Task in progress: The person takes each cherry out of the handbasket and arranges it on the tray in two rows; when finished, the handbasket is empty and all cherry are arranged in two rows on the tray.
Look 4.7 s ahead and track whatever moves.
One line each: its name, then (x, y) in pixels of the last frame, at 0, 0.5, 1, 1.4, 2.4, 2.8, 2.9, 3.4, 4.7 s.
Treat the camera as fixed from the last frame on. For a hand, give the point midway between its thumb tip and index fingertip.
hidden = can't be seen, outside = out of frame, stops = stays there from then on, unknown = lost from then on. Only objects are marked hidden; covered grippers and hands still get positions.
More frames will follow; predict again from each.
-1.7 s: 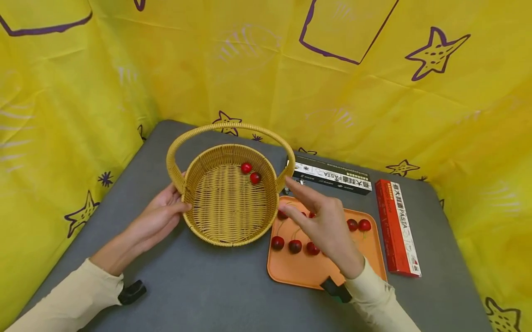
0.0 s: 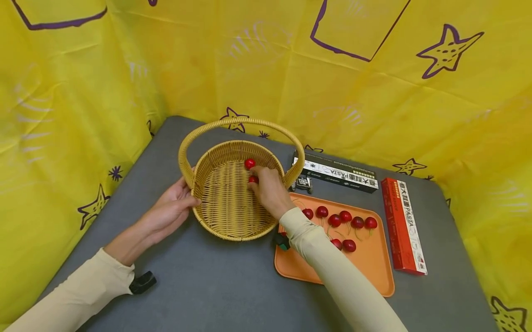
red cherry: (253, 180) (249, 183) (278, 197) (354, 212) (364, 244) (364, 244) (364, 244) (361, 244) (366, 244)
right hand: (245, 178) (239, 181) (275, 196) (353, 209) (361, 242) (363, 242) (365, 244) (365, 243) (246, 164)

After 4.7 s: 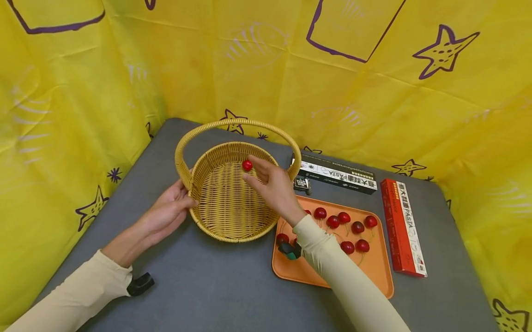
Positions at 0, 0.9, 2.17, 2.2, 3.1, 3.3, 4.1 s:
red cherry: (247, 165) (240, 166) (276, 189) (284, 190) (381, 245) (379, 247) (376, 251)
right hand: (243, 165) (235, 166) (275, 192) (283, 193) (382, 247) (380, 249) (374, 254)

